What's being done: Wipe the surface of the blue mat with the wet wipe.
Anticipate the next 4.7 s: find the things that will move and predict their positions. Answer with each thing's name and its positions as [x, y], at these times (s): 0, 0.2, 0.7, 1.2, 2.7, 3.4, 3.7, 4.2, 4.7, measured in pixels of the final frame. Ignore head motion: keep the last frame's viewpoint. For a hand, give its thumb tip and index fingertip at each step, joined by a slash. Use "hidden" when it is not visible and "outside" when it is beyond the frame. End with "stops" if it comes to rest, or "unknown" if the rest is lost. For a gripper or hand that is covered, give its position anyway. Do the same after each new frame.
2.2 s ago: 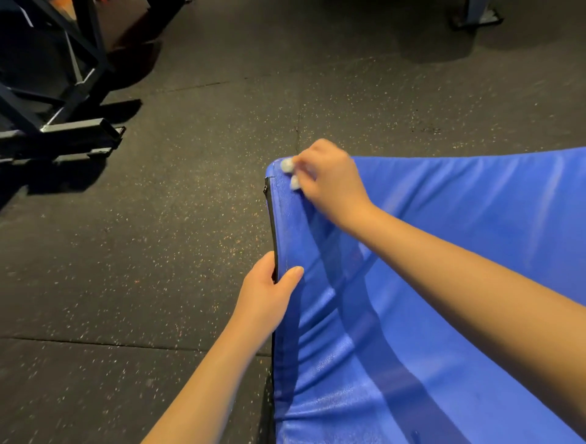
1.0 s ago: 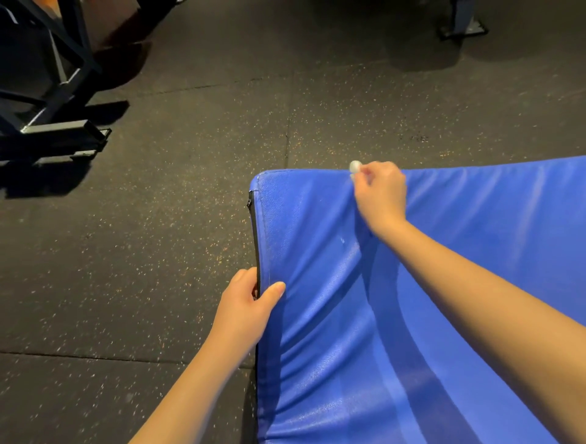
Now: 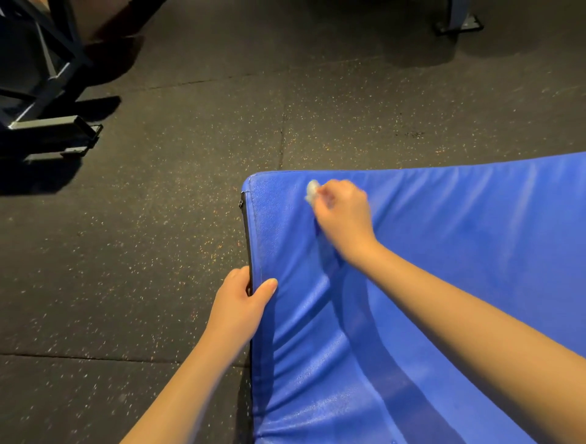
crumpled white wet wipe: [313, 191] [340, 191] [321, 243] [371, 186] [305, 252] [326, 263] [337, 261] [326, 288] [322, 255]
blue padded gym mat: [421, 306] [424, 306] [421, 306] [424, 305] [425, 313] [450, 334] stops
left hand: [270, 275]/[263, 281] [272, 271]/[263, 277] [268, 276]/[260, 280] [274, 274]/[265, 281] [289, 313]/[265, 281] [296, 330]/[272, 289] [295, 332]/[272, 291] [302, 359]/[276, 331] [301, 362]/[278, 331]
right hand: [316, 189]/[322, 204] [343, 186]/[352, 203] [322, 246]/[336, 258] [375, 179]/[377, 196] [307, 252]/[317, 260] [330, 266]/[343, 274] [337, 259]/[352, 270] [328, 289]/[339, 291] [328, 255]/[339, 262]

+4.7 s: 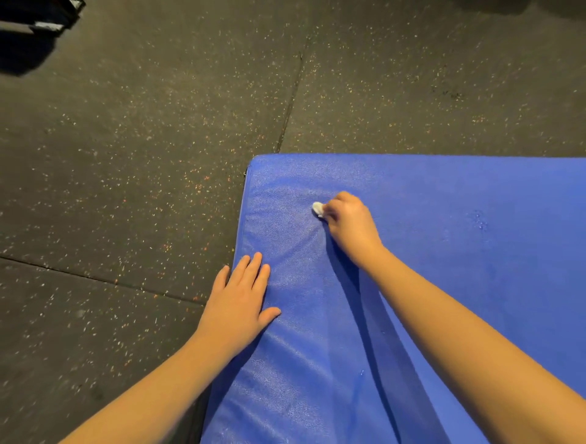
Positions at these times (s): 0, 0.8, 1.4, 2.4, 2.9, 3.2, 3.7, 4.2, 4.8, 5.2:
crumpled white wet wipe: [319, 210] [328, 273] [313, 297] [294, 432] outside [310, 403] outside outside outside outside
left hand: [273, 314]/[256, 279] [272, 326]/[263, 298] [269, 354]/[256, 325] [276, 416]/[263, 351] [268, 411]/[254, 363] [271, 425]/[256, 374] [268, 425]/[255, 374] [284, 429]/[264, 375] [297, 431]/[278, 377] [301, 440]/[285, 382]
right hand: [325, 211]/[336, 221] [330, 274]/[341, 285] [314, 290]/[337, 306] [300, 436]/outside outside [311, 397]/[329, 408] outside outside outside outside

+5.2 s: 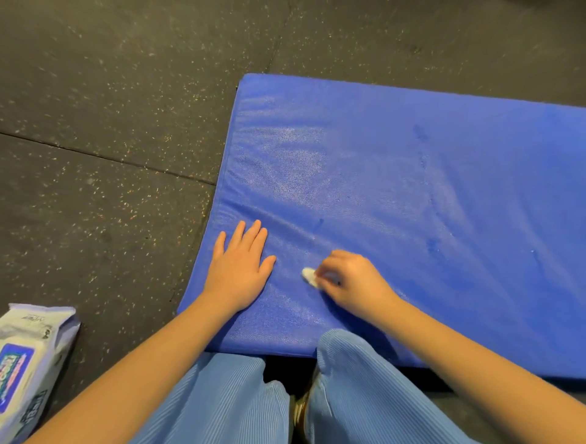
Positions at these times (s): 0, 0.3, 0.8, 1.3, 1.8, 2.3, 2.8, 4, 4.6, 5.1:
crumpled white wet wipe: [310, 276] [301, 262] [325, 211] [319, 207] [311, 214] [338, 174] [343, 154] [346, 100] [371, 89] [342, 85]
left hand: [273, 251]/[263, 224] [273, 252]/[263, 224] [273, 255]/[264, 225] [282, 242]/[274, 214] [287, 225]/[279, 201] [286, 210]/[279, 193] [286, 194]/[279, 180] [288, 172]/[279, 160] [294, 164]/[283, 152] [300, 166]/[293, 138]
right hand: [309, 276]/[320, 281] [301, 267]/[312, 273] [330, 209]/[340, 219] [320, 209]/[330, 216] [319, 223]/[327, 226] [344, 175]/[348, 177] [346, 158]/[353, 169] [350, 106]/[348, 110] [382, 94]/[380, 98] [350, 92]/[345, 92]

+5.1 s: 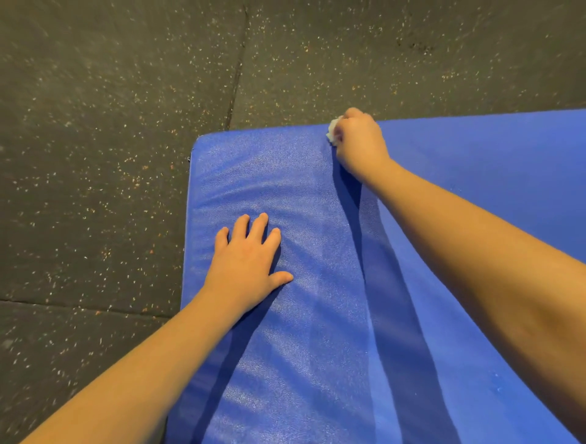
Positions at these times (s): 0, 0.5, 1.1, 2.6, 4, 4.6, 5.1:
crumpled white wet wipe: [333, 131] [374, 126] [369, 152] [390, 237] [367, 387] outside outside
left hand: [294, 272]/[277, 225] [295, 271]/[277, 222] [279, 290]/[263, 244] [312, 325]/[289, 286] [313, 432]/[285, 374] outside/[289, 378] outside/[292, 393]
right hand: [346, 139]/[340, 138] [383, 131]/[383, 122] [382, 158]/[381, 162] [401, 248]/[401, 254] [376, 386]/[392, 391] outside outside

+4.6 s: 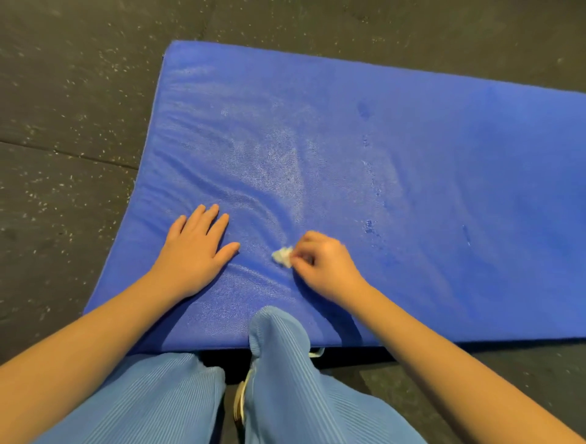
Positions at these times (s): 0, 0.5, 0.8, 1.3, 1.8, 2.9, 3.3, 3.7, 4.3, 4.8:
crumpled white wet wipe: [283, 256] [290, 290] [276, 312] [322, 283] [303, 298] [191, 273] [211, 275] [230, 255] [222, 271] [230, 258]
blue padded gym mat: [371, 209] [371, 209] [371, 209] [371, 209] [369, 211] [309, 187] [301, 187] stops
left hand: [237, 244]/[224, 211] [230, 253]/[224, 218] [229, 255]/[223, 218] [230, 254]/[224, 217] [182, 231]/[155, 204] [63, 194]/[34, 178] [132, 225]/[118, 209] [153, 230]/[142, 205] [188, 242]/[189, 216] [190, 240]/[189, 221]
right hand: [293, 260]/[294, 266] [297, 291]/[293, 294] [282, 317]/[278, 319] [329, 289]/[328, 293] [308, 325]/[305, 300] [223, 309]/[185, 275] [228, 280]/[210, 278] [245, 257]/[247, 261] [237, 285]/[232, 283] [246, 266]/[243, 263]

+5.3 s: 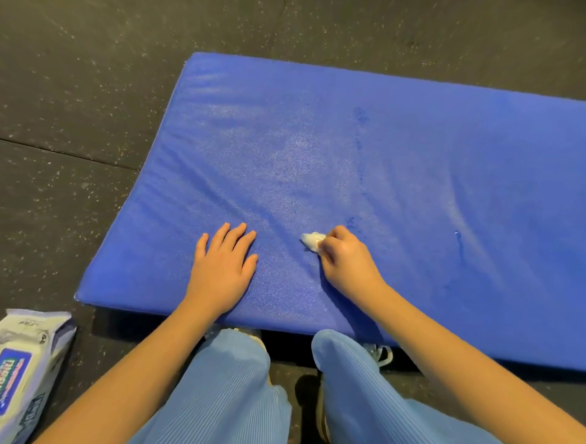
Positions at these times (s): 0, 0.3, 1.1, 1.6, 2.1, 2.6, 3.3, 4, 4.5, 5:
crumpled white wet wipe: [313, 242] [315, 226] [320, 197] [307, 198] [300, 207] [322, 171] [319, 189] [334, 173] [331, 157] [334, 151]
left hand: [255, 254]/[250, 234] [255, 255]/[249, 240] [260, 247]/[253, 231] [262, 250]/[254, 239] [266, 239]/[255, 228] [276, 217]/[265, 199] [285, 193]/[277, 173] [300, 182]/[291, 163] [294, 179]/[285, 167] [302, 148]/[293, 134]
right hand: [323, 250]/[327, 257] [328, 233]/[325, 234] [320, 209]/[322, 203] [307, 215]/[311, 213] [300, 214]/[304, 213] [322, 176]/[326, 182] [321, 195]/[326, 196] [337, 172]/[342, 173] [337, 160]/[338, 161] [341, 159]/[343, 161]

